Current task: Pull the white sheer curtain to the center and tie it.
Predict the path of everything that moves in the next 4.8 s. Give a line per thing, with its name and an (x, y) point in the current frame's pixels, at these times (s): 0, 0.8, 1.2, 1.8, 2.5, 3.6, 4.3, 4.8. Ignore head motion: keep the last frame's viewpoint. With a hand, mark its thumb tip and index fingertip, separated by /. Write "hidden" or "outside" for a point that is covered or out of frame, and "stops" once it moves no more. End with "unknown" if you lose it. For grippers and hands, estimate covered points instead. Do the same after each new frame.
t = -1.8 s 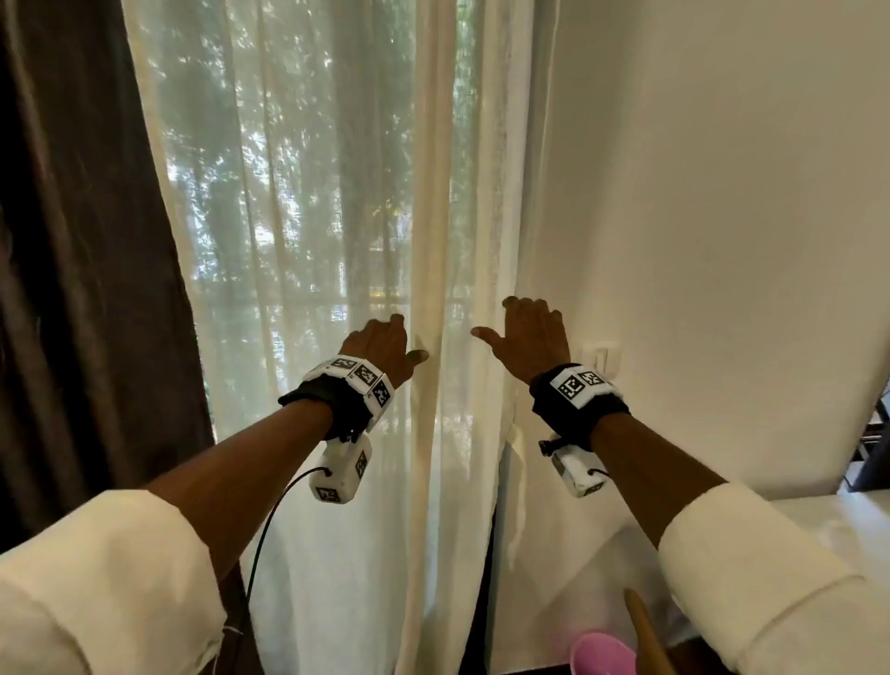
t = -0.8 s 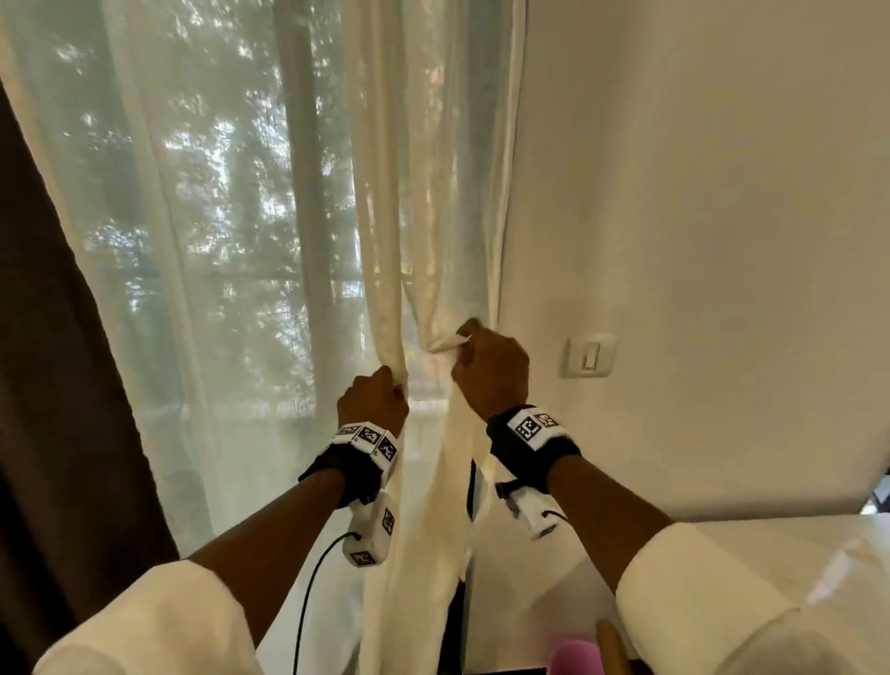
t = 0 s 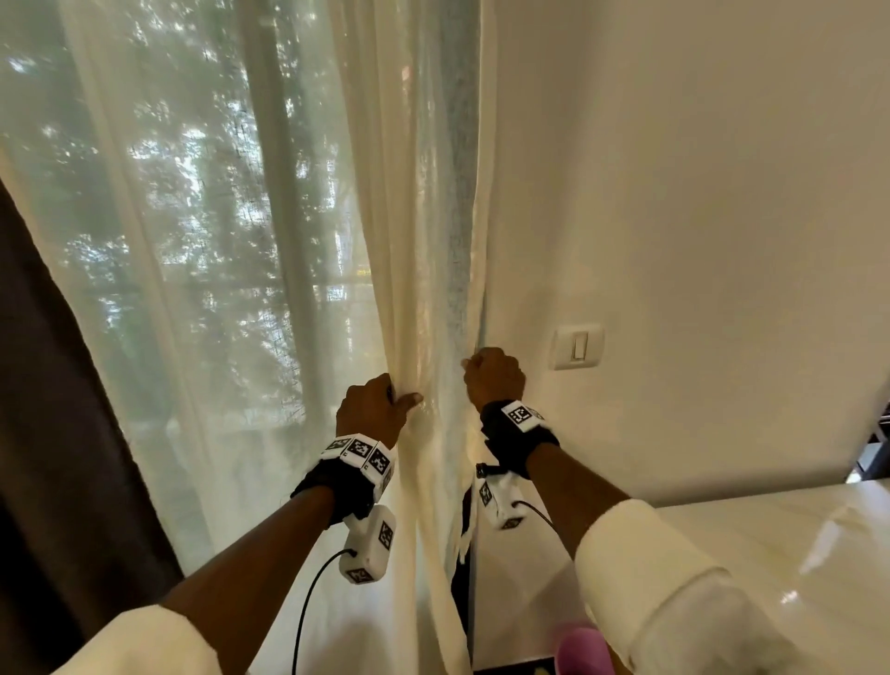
white sheer curtain: (320, 278) (302, 331) (288, 352) (291, 333) (253, 353) (269, 346) (265, 345) (270, 358)
left hand: (423, 390)/(395, 403) (407, 432)/(407, 444) (387, 474)/(383, 449) (332, 455)/(331, 463) (247, 455)/(171, 441) (259, 434)/(267, 440) (295, 444)/(279, 453) (303, 462)/(287, 458)
right hand: (460, 359)/(475, 361) (395, 398)/(422, 400) (415, 442)/(415, 437) (395, 463)/(405, 430) (319, 463)/(343, 460) (258, 488)/(282, 457) (306, 481)/(326, 480) (272, 491)/(293, 469)

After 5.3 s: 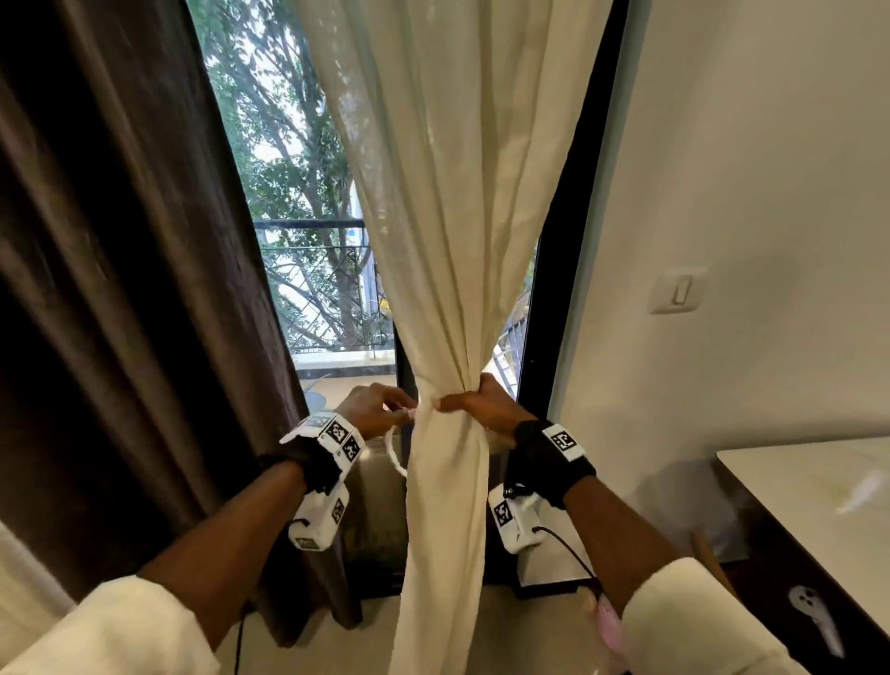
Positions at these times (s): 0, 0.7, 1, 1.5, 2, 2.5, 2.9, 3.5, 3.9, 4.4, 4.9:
white sheer curtain: (452, 278) (453, 267) (425, 251) (442, 248) (443, 251) (435, 258) (441, 259) (436, 257) (440, 258) (444, 271) (451, 278)
left hand: (414, 419)/(415, 409) (384, 415)/(391, 407) (465, 379)/(473, 382) (402, 384)/(400, 381) (445, 374)/(429, 382) (421, 378)/(409, 383) (440, 343)/(434, 372) (455, 338)/(423, 354) (447, 356)/(436, 363) (453, 376)/(438, 372) (452, 373)/(433, 377)
right hand: (433, 407)/(448, 387) (437, 400)/(455, 382) (411, 404)/(415, 394) (453, 351)/(433, 383) (462, 380)/(447, 397) (422, 363)/(447, 379) (413, 397)/(455, 347) (458, 388)/(453, 383) (462, 382)/(466, 382) (446, 387)/(447, 367) (459, 370)/(461, 351)

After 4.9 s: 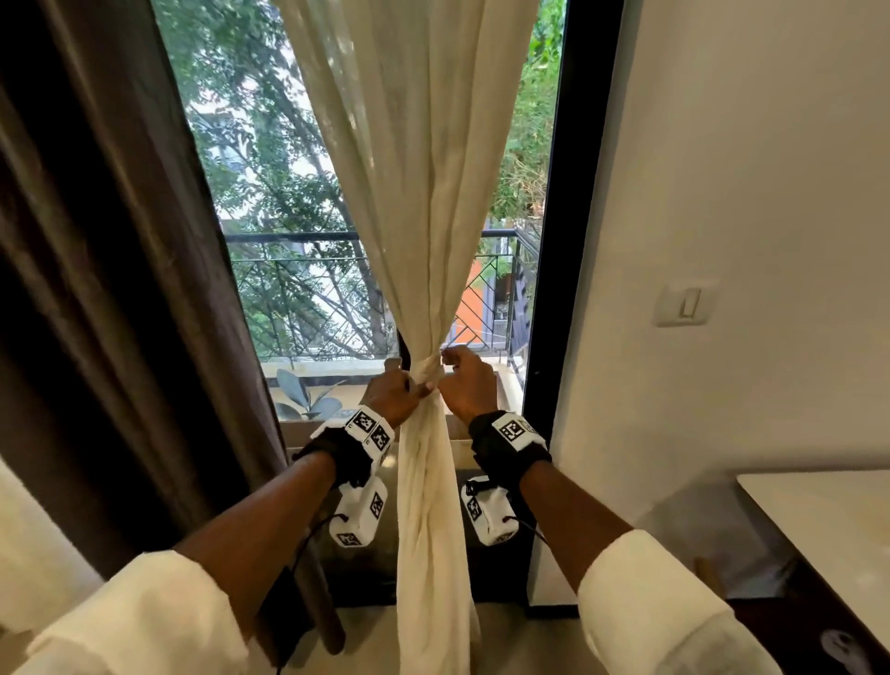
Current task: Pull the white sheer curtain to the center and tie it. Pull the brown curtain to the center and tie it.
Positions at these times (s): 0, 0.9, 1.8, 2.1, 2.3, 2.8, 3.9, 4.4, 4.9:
white sheer curtain: (421, 285) outside stops
brown satin curtain: (132, 320) (132, 320) (93, 219) (68, 215) (65, 210) (59, 165) (21, 44) outside outside
left hand: (431, 380)/(416, 383) (219, 336)/(167, 318) (99, 269)/(88, 262) (116, 307)/(120, 296) outside outside outside outside outside
right hand: (438, 376)/(443, 357) (264, 350)/(281, 348) (169, 274)/(189, 279) (55, 246)/(119, 262) (98, 261)/(123, 265) (6, 213)/(54, 229) outside outside outside

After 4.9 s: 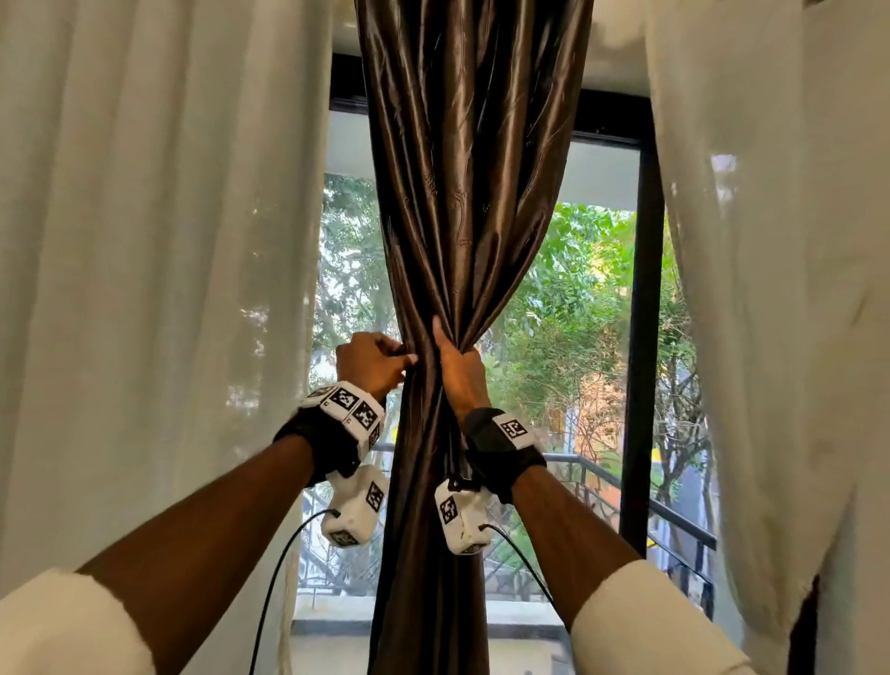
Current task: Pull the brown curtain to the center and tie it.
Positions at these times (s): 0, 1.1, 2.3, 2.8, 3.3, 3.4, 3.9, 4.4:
brown satin curtain: (448, 292) (447, 297) (433, 293) (427, 285) (414, 289) (415, 290) (426, 292) (438, 292)
left hand: (416, 361)/(406, 359) (473, 333)/(459, 335) (442, 346)/(429, 364) (395, 369)/(411, 340) (378, 342)/(373, 311) (385, 342)/(376, 315) (400, 364)/(391, 327) (416, 369)/(428, 342)
right hand: (426, 329)/(437, 340) (431, 363)/(445, 346) (445, 329)/(440, 324) (398, 330)/(409, 339) (391, 328)/(399, 341) (396, 328)/(401, 342) (400, 330)/(411, 350) (405, 326)/(420, 356)

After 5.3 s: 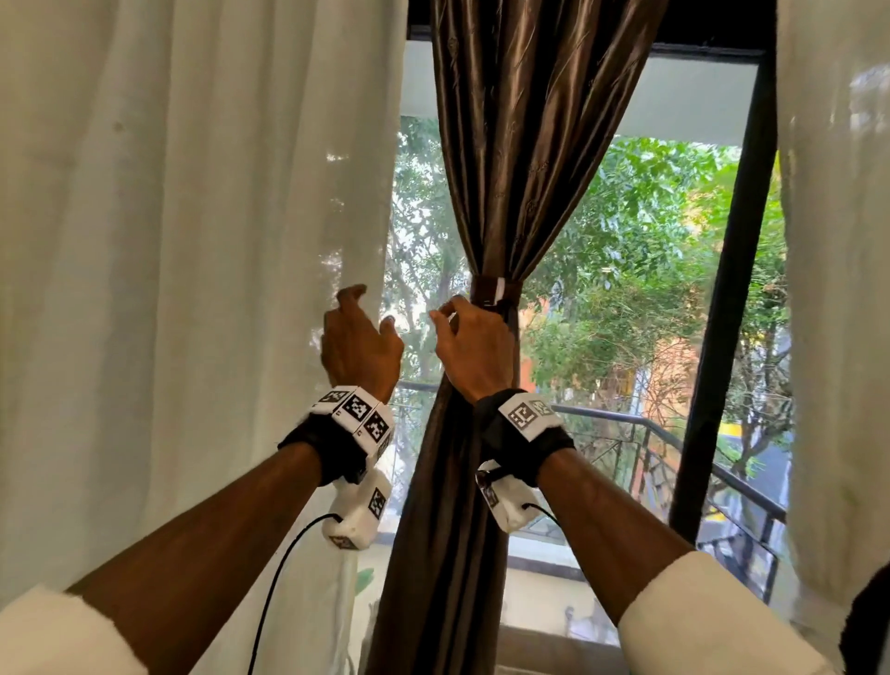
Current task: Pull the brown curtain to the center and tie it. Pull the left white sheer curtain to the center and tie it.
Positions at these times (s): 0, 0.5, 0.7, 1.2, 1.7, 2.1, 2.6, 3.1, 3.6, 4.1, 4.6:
white sheer curtain: (229, 306) (171, 313) (181, 300) (164, 280) (164, 282) (175, 260) (164, 262) (178, 256) (181, 274) (199, 304) (209, 345)
left hand: (388, 317)/(361, 286) (321, 372)/(320, 352) (303, 364)/(305, 334) (268, 345)/(267, 335) (209, 332)/(130, 303) (265, 344)/(270, 341) (208, 298)/(134, 290) (243, 342)/(248, 342) (209, 342)/(225, 342) (205, 348)/(213, 365) (218, 391)/(240, 399)
right hand: (432, 313)/(438, 320) (289, 313)/(333, 332) (337, 324)/(355, 332) (292, 336)/(312, 350) (289, 314)/(309, 323) (223, 288)/(291, 304) (284, 313)/(299, 310) (212, 282)/(261, 301) (172, 299)/(249, 308) (213, 342)/(257, 338) (224, 401)/(252, 401)

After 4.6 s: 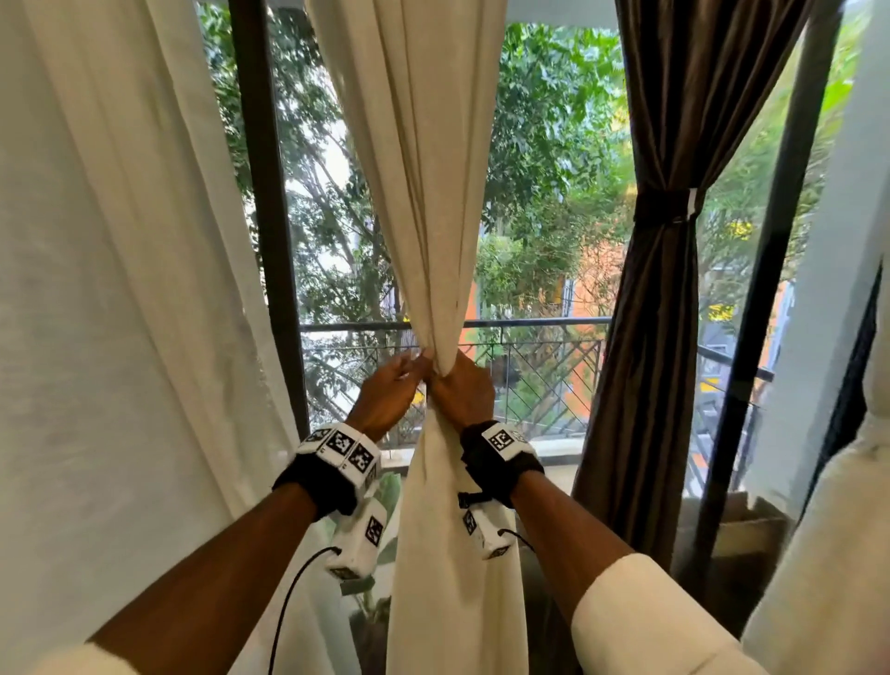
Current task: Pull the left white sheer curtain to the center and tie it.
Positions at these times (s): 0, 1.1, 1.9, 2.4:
white sheer curtain: (435, 306) (424, 370) (425, 361) (437, 369)
left hand: (440, 354)/(431, 360) (450, 409)/(437, 404) (460, 402)/(439, 415) (418, 467)/(409, 471)
right hand: (421, 365)/(435, 361) (431, 455)/(450, 459) (412, 476)/(414, 443) (436, 454)/(442, 436)

